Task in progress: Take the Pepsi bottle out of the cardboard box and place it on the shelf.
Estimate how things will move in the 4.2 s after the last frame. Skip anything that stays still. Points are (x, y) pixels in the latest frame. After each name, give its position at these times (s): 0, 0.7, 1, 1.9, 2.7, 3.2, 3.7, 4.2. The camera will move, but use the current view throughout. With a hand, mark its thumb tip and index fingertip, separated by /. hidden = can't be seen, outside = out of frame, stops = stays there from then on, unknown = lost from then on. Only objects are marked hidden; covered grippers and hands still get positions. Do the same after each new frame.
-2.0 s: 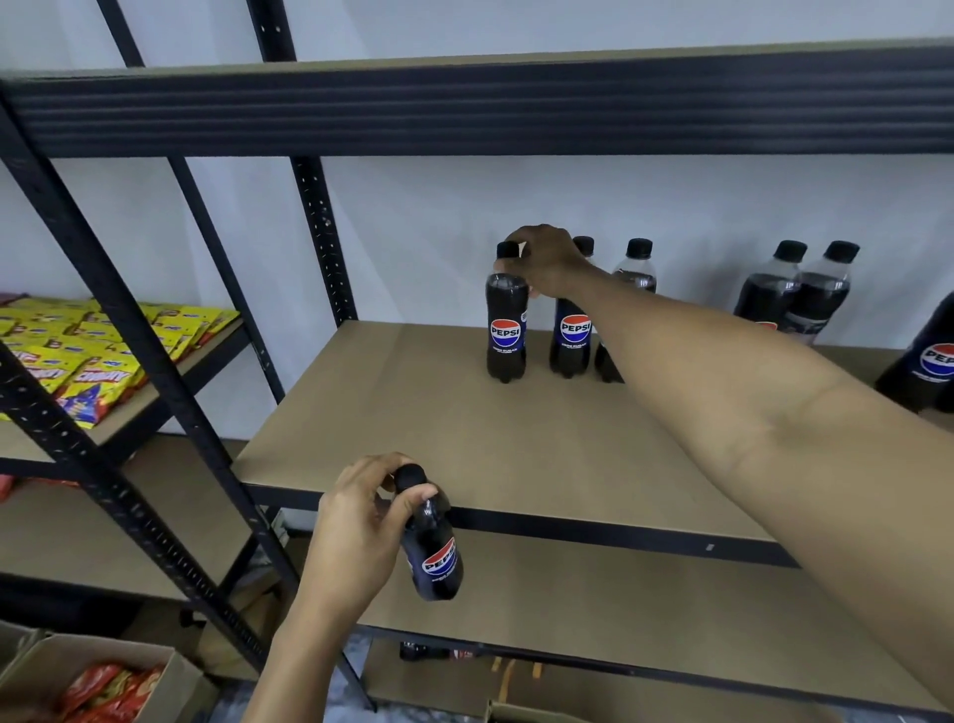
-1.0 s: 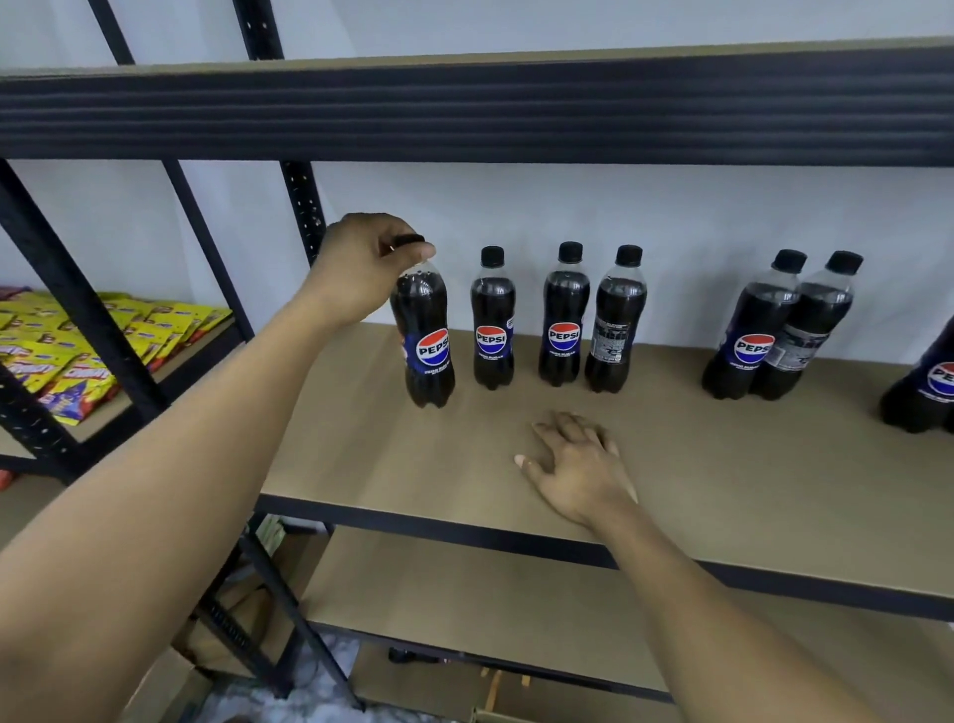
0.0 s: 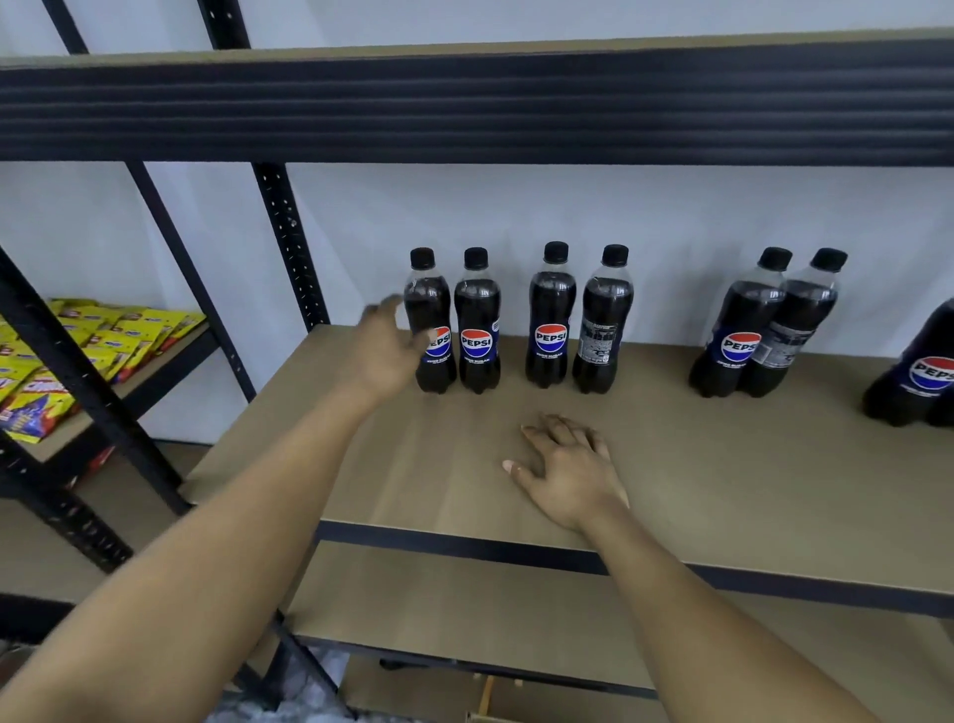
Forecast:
Pepsi bottle with black cap: hidden hidden hidden outside outside outside (601, 683) (477, 436)
Pepsi bottle with black cap: hidden hidden hidden outside outside outside outside (422, 677)
left hand: (432, 333)/(406, 305) (498, 566)/(474, 517) outside/(472, 678) outside outside outside outside/(483, 711) (420, 670)/(419, 648)
right hand: (510, 457)/(525, 423) (609, 609)/(606, 535) outside/(605, 717) outside outside outside (606, 677)/(609, 648) (458, 367)/(485, 375)

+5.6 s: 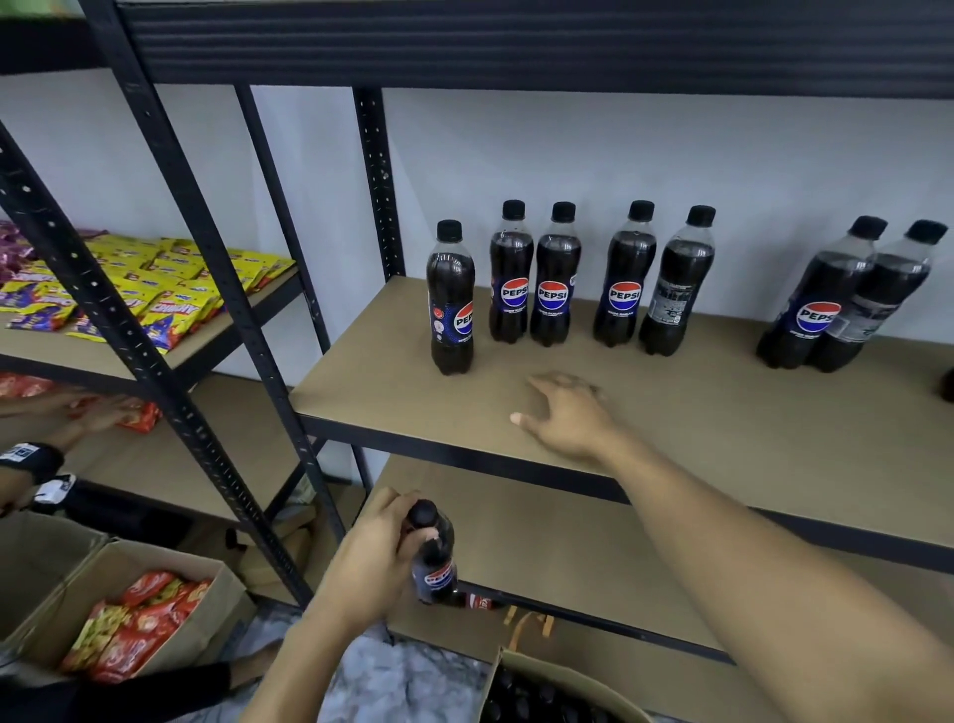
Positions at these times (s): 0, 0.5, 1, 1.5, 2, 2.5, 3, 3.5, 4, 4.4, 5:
Pepsi bottle with black cap: (432, 553) (417, 402) (394, 300) (404, 302) stops
Pepsi bottle with black cap: hidden hidden hidden hidden hidden hidden hidden outside outside outside (694, 682)
Pepsi bottle with black cap: hidden hidden hidden hidden hidden hidden hidden outside outside outside (551, 660)
left hand: (428, 525)/(429, 503) (414, 338)/(408, 332) (395, 238)/(376, 249) (403, 244)/(385, 227) (478, 440)/(452, 406) (581, 636)/(549, 585) outside outside outside outside (565, 657)/(562, 629)
right hand: (512, 410)/(531, 374) (533, 422)/(542, 392) (528, 419)/(540, 388) (529, 417)/(539, 386) (564, 446)/(574, 412) (655, 659)/(650, 586) outside outside outside outside (696, 659)/(708, 648)

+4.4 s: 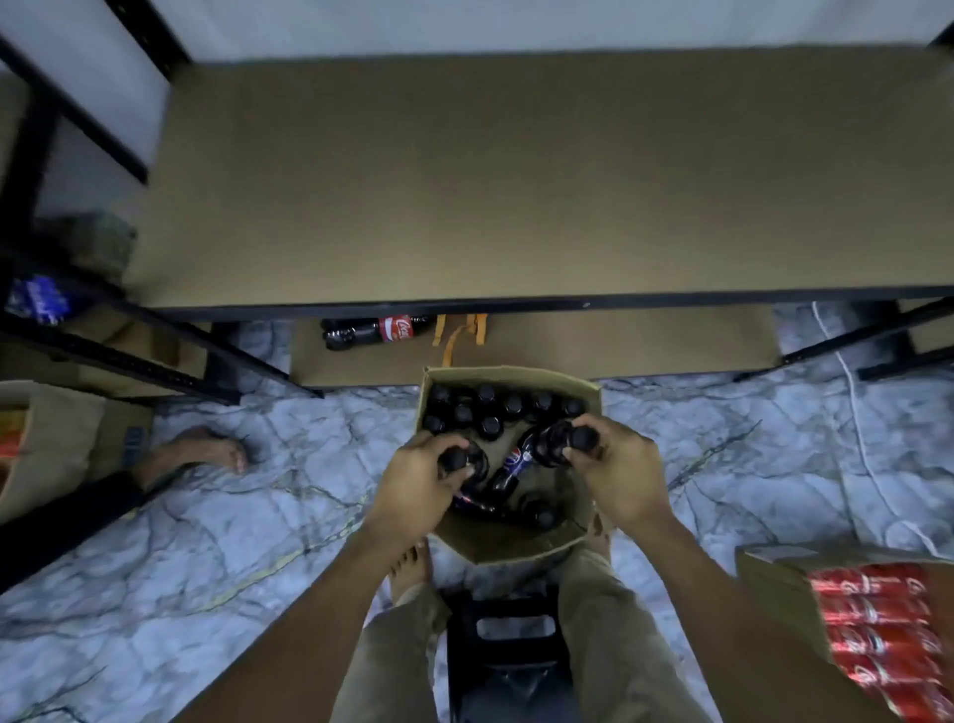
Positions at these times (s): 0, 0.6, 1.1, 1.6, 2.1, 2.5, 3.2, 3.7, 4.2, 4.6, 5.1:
Pepsi bottle with black cap: (563, 441) (650, 294) outside outside outside outside stops
Pepsi bottle with black cap: (464, 461) (425, 324) (394, 262) (322, 263) (275, 273) (268, 198) outside outside outside outside outside
left hand: (467, 472)/(465, 446) (394, 333)/(371, 261) unknown
right hand: (568, 453)/(572, 427) (818, 204)/(875, 149) unknown

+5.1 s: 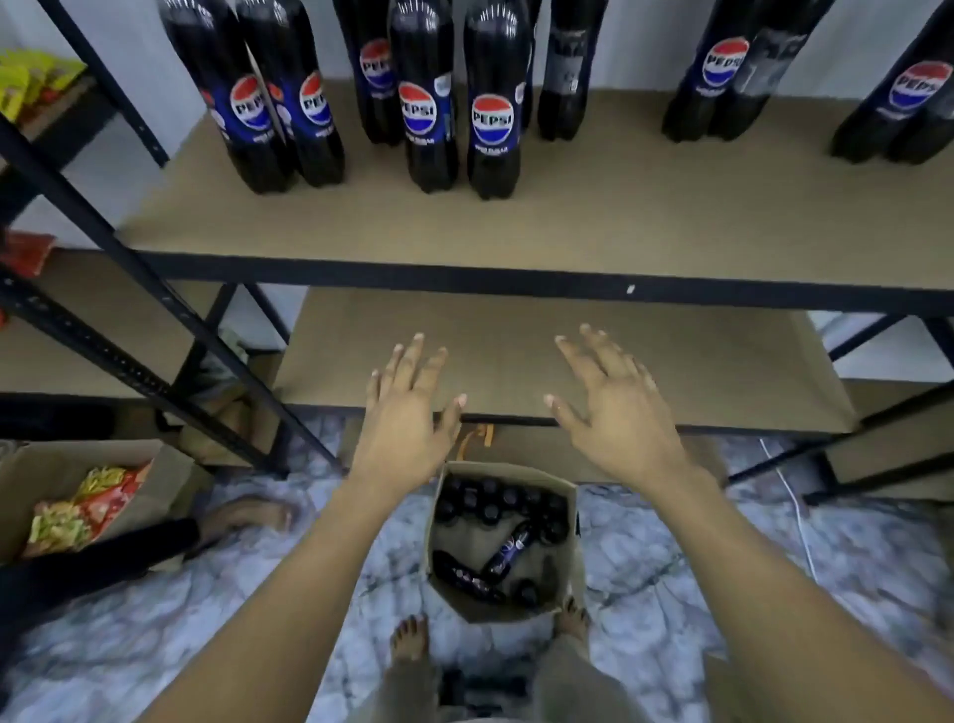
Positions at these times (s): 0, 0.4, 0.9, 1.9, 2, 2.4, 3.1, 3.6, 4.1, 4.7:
Pepsi bottle with black cap: (553, 529) (553, 529) (549, 523) (541, 520) (541, 513) (559, 470) (624, 384) (726, 100) (686, 54) (687, 52)
Pepsi bottle with black cap: hidden hidden (453, 504) (465, 510) (468, 505) (472, 461) (465, 430) (458, 411) (465, 383) (501, 363)
left hand: (458, 392)/(440, 349) (466, 523)/(458, 497) (463, 520)/(446, 501) (472, 515)/(467, 503) (475, 511)/(471, 496) (481, 469)/(481, 446) (473, 396)/(467, 386) (462, 378)/(456, 361) (463, 357)/(458, 334) (506, 334)/(507, 309)
right hand: (552, 395)/(564, 337) (548, 529)/(557, 493) (545, 536)/(558, 517) (540, 527)/(542, 512) (541, 522)/(542, 505) (559, 470)/(563, 447) (637, 328)/(652, 319) outside outside (679, 147)/(710, 133)

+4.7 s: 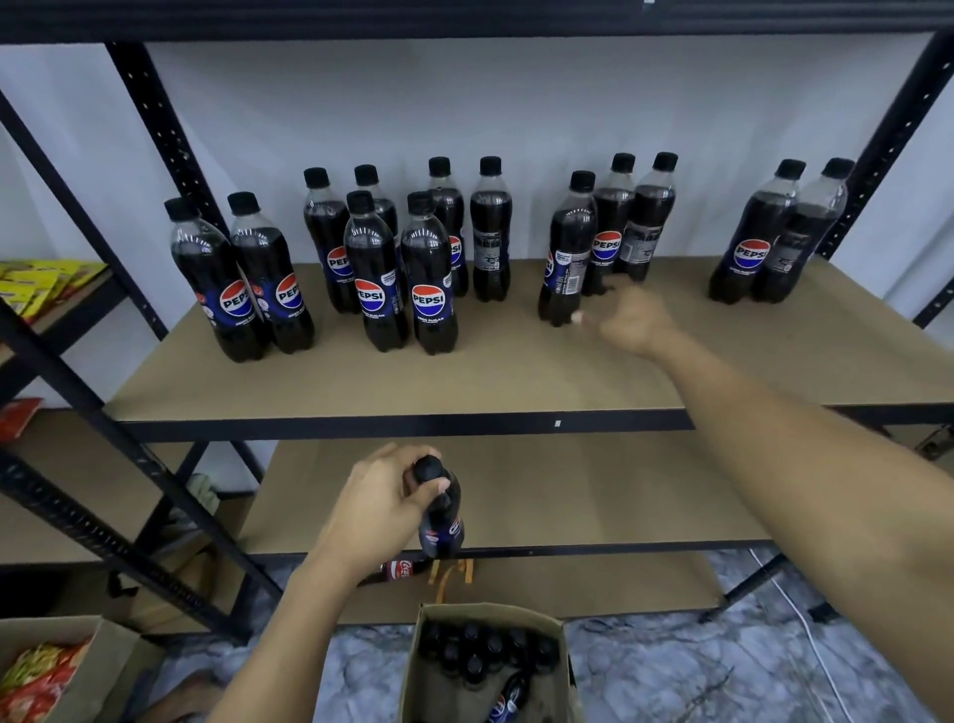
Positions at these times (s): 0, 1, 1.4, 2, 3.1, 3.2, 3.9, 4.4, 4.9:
Pepsi bottle with black cap: (438, 508) (522, 265) (526, 257) (519, 253) stops
Pepsi bottle with black cap: hidden hidden hidden hidden hidden hidden (519, 644) (528, 659) (538, 626)
Pepsi bottle with black cap: (474, 669) (474, 669) (474, 669) (474, 669) (474, 669) (474, 669) (477, 668) (465, 699) (438, 666)
left hand: (442, 481)/(442, 458) (543, 197)/(536, 188) (547, 191)/(541, 189) (531, 290)/(514, 254) (448, 691)/(444, 666) (451, 694)/(448, 675) (483, 674)/(479, 659) (465, 696)/(458, 682) (444, 674)/(440, 660)
right hand: (574, 317)/(599, 303) (587, 363)/(600, 340) (587, 362)/(600, 339) (585, 363)/(599, 339) (524, 683)/(531, 639) (521, 681)/(531, 647) (516, 648)/(514, 634) (530, 666)/(524, 647) (538, 629)/(540, 609)

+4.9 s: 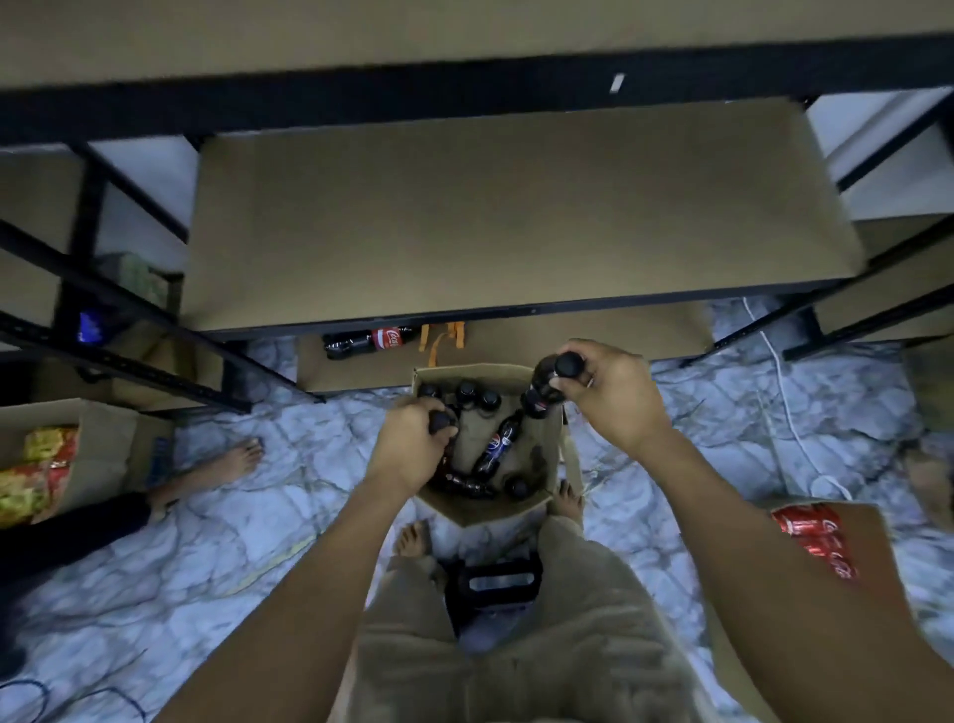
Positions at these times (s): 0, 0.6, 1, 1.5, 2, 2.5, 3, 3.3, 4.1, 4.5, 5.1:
Pepsi bottle with black cap: (550, 382) (622, 259) outside outside outside outside outside outside outside outside hidden
Pepsi bottle with black cap: (441, 425) (458, 359) (488, 309) (512, 280) (507, 274) (614, 130) outside outside outside outside hidden
left hand: (448, 432)/(443, 420) (475, 320)/(448, 296) (510, 259)/(471, 239) (526, 226)/(495, 216) (538, 214)/(492, 207) outside unknown
right hand: (555, 385)/(558, 365) (651, 206)/(667, 175) outside outside outside outside outside outside outside (755, 25)/outside (542, 416)/(544, 383)

